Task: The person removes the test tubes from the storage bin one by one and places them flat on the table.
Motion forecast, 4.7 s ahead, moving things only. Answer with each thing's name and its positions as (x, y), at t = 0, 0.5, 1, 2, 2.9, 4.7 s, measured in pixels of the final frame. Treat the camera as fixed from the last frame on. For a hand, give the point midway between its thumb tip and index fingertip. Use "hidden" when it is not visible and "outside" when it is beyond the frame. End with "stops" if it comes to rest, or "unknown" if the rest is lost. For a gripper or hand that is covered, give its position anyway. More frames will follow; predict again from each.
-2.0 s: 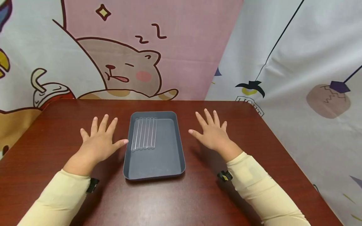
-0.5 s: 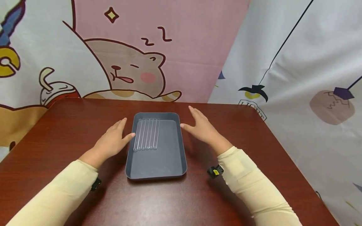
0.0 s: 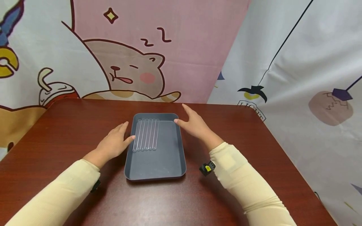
right hand: (183, 112) (179, 108) (176, 109) (168, 115) (164, 120) (159, 127)

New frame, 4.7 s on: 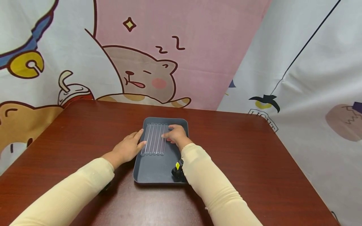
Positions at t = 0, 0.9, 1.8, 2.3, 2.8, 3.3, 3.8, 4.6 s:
clear glass test tube: (164, 139) (165, 140) (166, 138) (168, 136) (174, 132) (181, 130) (191, 131) (197, 137)
right hand: (169, 132) (169, 132) (170, 130) (172, 128) (178, 124) (184, 121) (195, 123) (201, 129)

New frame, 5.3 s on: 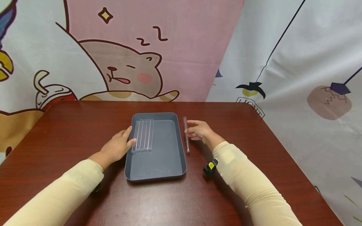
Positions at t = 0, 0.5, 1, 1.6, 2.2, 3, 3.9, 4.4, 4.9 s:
right hand: (190, 126) (190, 128) (189, 129) (188, 130) (187, 130) (186, 131) (194, 124) (192, 120) (188, 117)

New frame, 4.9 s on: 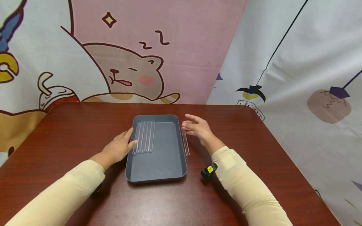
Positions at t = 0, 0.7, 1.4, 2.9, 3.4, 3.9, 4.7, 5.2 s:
right hand: (188, 119) (177, 119) (166, 119) (160, 119) (159, 122) (158, 125) (156, 128) (156, 128)

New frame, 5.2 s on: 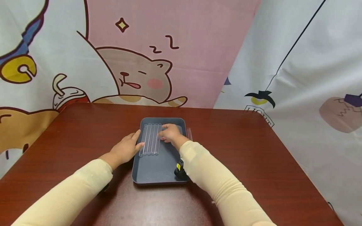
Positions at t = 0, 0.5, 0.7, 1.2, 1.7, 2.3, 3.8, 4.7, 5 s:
clear glass test tube: (158, 139) (158, 139) (157, 139) (157, 139) (159, 138) (160, 137) (173, 131) (186, 128) (190, 130)
right hand: (163, 131) (163, 131) (163, 132) (162, 131) (163, 131) (164, 130) (177, 122) (191, 120) (195, 122)

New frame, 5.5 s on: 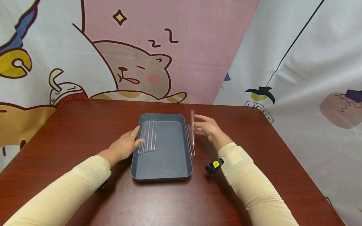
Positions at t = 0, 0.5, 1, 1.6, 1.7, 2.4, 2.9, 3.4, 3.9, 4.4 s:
clear glass test tube: (193, 128) (195, 131) (197, 135) (197, 137) (197, 138) (197, 139) (196, 139) stops
right hand: (198, 120) (200, 123) (201, 126) (200, 130) (200, 130) (200, 132) (200, 133) (200, 133) (201, 126) (201, 117)

